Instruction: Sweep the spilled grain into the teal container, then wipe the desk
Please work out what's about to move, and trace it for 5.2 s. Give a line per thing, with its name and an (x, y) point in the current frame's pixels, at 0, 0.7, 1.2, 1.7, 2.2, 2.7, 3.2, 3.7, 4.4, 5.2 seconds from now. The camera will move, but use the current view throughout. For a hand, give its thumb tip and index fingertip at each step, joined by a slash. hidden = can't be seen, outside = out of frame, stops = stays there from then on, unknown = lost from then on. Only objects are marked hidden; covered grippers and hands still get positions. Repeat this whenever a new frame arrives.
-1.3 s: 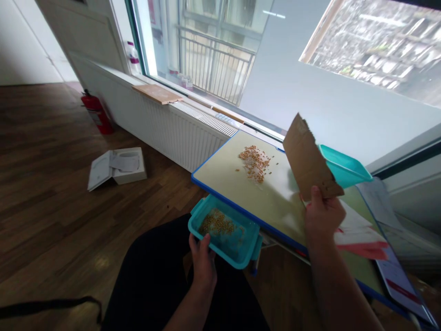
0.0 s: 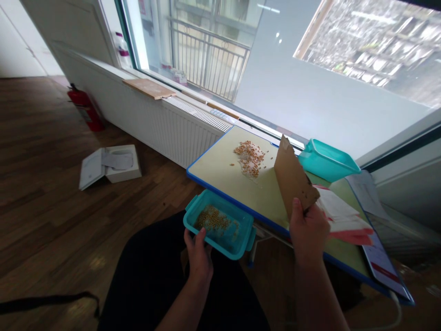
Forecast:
teal plastic container: (219, 224) (216, 221) (214, 221) (212, 221) (201, 219) (203, 220) (199, 218) (209, 219) (216, 218) (207, 213)
brown cardboard piece: (293, 180) (272, 174) (267, 173) (259, 173) (258, 173) (270, 174) (231, 122) (224, 143) (226, 150) (225, 152)
spilled grain: (250, 157) (250, 157) (245, 157) (242, 159) stops
left hand: (203, 227)/(194, 222) (199, 227)/(187, 222) (197, 228)/(184, 223) (194, 227)/(183, 223) (183, 227)/(173, 224) (185, 227)/(175, 224) (179, 225)/(172, 221) (186, 220)/(180, 218) (195, 216)/(185, 214) (186, 202)/(177, 201)
right hand: (297, 200)/(296, 202) (275, 197)/(275, 197) (270, 196)/(269, 200) (263, 199)/(263, 198) (261, 200)/(262, 198) (278, 201)/(279, 202) (251, 133)/(254, 128) (242, 138)/(246, 137) (244, 143)/(249, 141) (242, 144)/(246, 142)

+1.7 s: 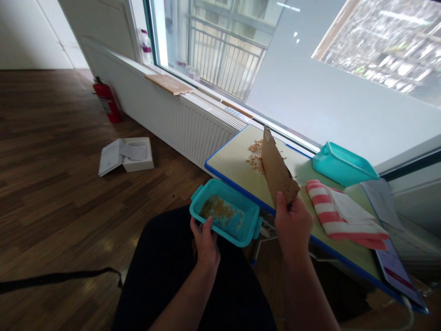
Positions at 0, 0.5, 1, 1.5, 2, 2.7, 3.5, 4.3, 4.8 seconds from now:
teal plastic container: (226, 212) (216, 209) (217, 211) (213, 209) (223, 210) (230, 210) (221, 204) (237, 212) (242, 215)
brown cardboard piece: (277, 169) (276, 170) (287, 172) (250, 120) (240, 140) (243, 147) (241, 149) (248, 155) (253, 160)
left hand: (209, 216)/(198, 212) (200, 215)/(190, 211) (201, 215)/(191, 212) (196, 212)/(188, 209) (203, 208)/(196, 207) (211, 205)/(200, 204) (204, 192)/(194, 191) (222, 201)/(208, 198) (227, 204)/(212, 200)
right hand: (280, 194)/(279, 194) (278, 194)/(277, 194) (295, 197)/(293, 199) (269, 132)/(272, 127) (259, 136)/(263, 135) (261, 141)/(266, 139) (259, 141)/(263, 140) (264, 146)/(269, 144) (270, 151)/(275, 149)

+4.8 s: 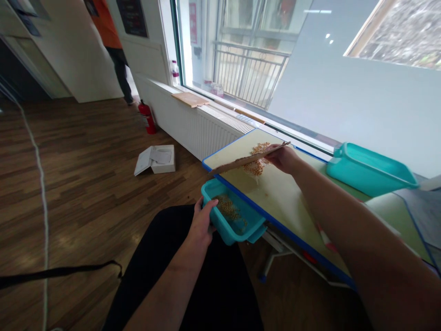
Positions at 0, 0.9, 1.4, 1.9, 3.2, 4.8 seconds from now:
teal plastic container: (232, 212) (237, 217) (241, 221) (239, 220) (242, 223) (260, 241)
brown cardboard piece: (248, 160) (252, 167) (255, 172) (258, 176) (258, 178) (269, 205)
spilled grain: (258, 162) (262, 161) (266, 162) (267, 164) (266, 166) (270, 171)
left hand: (217, 200)/(207, 196) (222, 203)/(210, 201) (224, 206)/(212, 202) (222, 205)/(211, 201) (228, 210)/(214, 207) (247, 223)/(229, 215)
right hand: (265, 152)/(270, 149) (274, 156)/(276, 156) (279, 160)/(279, 163) (282, 165)/(281, 168) (284, 166)/(287, 169) (304, 186)/(299, 193)

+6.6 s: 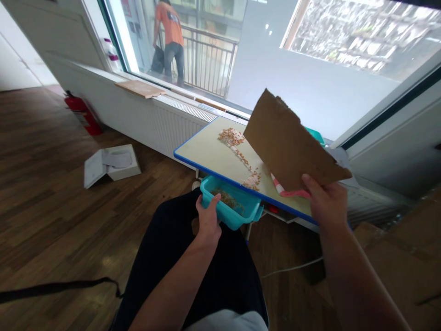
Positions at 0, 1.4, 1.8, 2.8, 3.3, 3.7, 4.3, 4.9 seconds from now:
teal plastic container: (232, 201) (228, 199) (227, 198) (219, 194) (214, 191) (208, 189) stops
brown cardboard piece: (289, 145) (269, 167) (265, 165) (247, 160) (235, 157) (224, 153) (230, 142) (199, 120)
spilled grain: (238, 150) (235, 147) (233, 147) (228, 145) (223, 145) (217, 146) stops
left hand: (218, 193)/(203, 194) (217, 195)/(201, 195) (217, 194)/(201, 194) (210, 191)/(194, 193) (205, 187)/(191, 190) (199, 182)/(184, 187) (196, 181)/(180, 185) (193, 182)/(181, 186)
right hand: (303, 177)/(300, 173) (271, 188)/(274, 200) (264, 185)/(268, 199) (246, 182)/(250, 194) (235, 179)/(239, 190) (225, 175)/(230, 187) (232, 167)/(239, 176) (217, 121)/(218, 120)

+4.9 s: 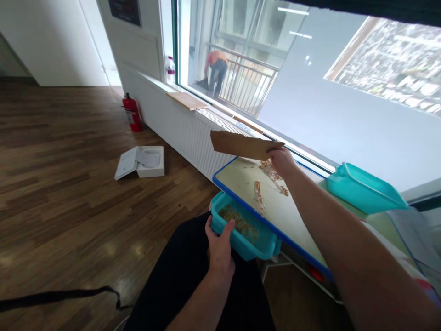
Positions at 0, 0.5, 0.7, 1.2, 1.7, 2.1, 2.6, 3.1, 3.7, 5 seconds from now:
teal plastic container: (245, 227) (245, 228) (245, 228) (247, 229) (246, 232) (246, 232) (252, 237) (262, 244) (270, 251) (273, 251)
brown cardboard piece: (245, 145) (244, 156) (243, 159) (244, 166) (247, 173) (252, 181) (259, 191) (267, 203) (276, 222) (341, 190)
spilled grain: (269, 178) (269, 178) (268, 180) (269, 186) (269, 190) (272, 187) (279, 186) (285, 185) (293, 183) (286, 189)
left hand: (230, 219)/(212, 216) (230, 219)/(213, 216) (231, 219)/(214, 216) (234, 220)/(216, 217) (233, 222)/(214, 218) (233, 225)/(212, 220) (240, 232)/(218, 224) (250, 236)/(228, 228) (256, 240)/(236, 231) (260, 247)/(240, 235)
right hand: (267, 150)/(267, 150) (266, 147)/(269, 151) (265, 152)/(270, 153) (267, 159)/(270, 158) (272, 165)/(274, 164) (276, 168)/(282, 169) unknown

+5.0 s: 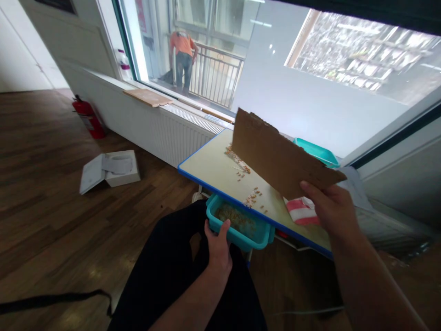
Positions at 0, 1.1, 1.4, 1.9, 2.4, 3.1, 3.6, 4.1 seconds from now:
teal plastic container: (239, 222) (235, 218) (234, 218) (229, 215) (221, 212) (211, 205) (206, 203) (206, 202)
brown cardboard piece: (279, 157) (277, 190) (273, 189) (264, 189) (251, 184) (237, 177) (228, 172) (212, 114)
spilled grain: (240, 165) (238, 155) (239, 157) (235, 157) (226, 156) (217, 156) (211, 175) (223, 161)
left hand: (227, 220)/(211, 215) (223, 215)/(207, 212) (223, 215)/(206, 212) (219, 214)/(201, 213) (213, 212)/(195, 211) (202, 204)/(185, 206) (198, 200)/(181, 203) (195, 200)/(180, 201)
right hand: (300, 184)/(300, 180) (282, 216)/(283, 229) (278, 217)/(279, 230) (267, 217)/(271, 233) (252, 214)/(257, 230) (238, 204)/(244, 218) (229, 196)/(236, 210) (231, 144)/(235, 143)

